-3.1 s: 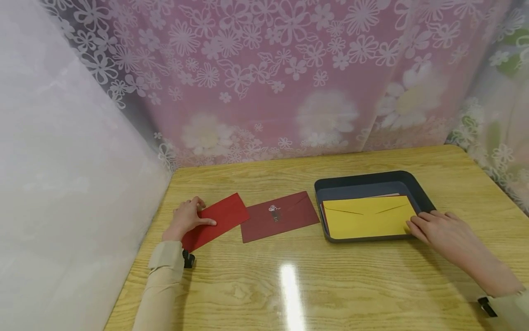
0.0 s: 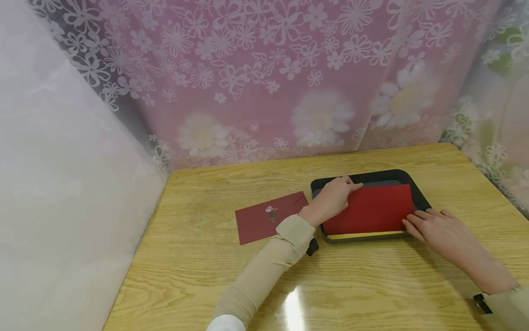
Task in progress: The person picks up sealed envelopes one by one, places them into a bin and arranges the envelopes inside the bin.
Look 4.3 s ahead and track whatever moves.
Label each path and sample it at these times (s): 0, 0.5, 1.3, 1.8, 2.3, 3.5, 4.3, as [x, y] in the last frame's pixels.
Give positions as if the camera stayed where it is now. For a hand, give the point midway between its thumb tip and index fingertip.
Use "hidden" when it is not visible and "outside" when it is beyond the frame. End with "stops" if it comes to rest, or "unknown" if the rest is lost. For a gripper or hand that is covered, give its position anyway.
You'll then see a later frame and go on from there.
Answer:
maroon envelope with flower decoration: [274, 217] [274, 217] [274, 217] [276, 217] [275, 216] [267, 206] [316, 181]
left hand: [360, 191] [353, 188] [293, 189] [268, 211] [265, 215] [259, 190] [299, 164]

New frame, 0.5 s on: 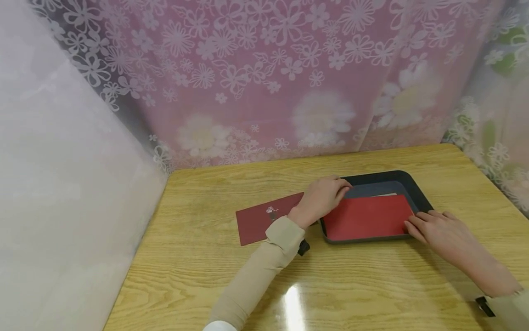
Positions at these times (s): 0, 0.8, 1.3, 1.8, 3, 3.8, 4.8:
maroon envelope with flower decoration: [274, 217] [274, 217] [277, 218] [277, 217] [269, 207] [318, 183] [375, 200]
left hand: [354, 189] [294, 190] [269, 212] [266, 215] [260, 191] [301, 165] [352, 186]

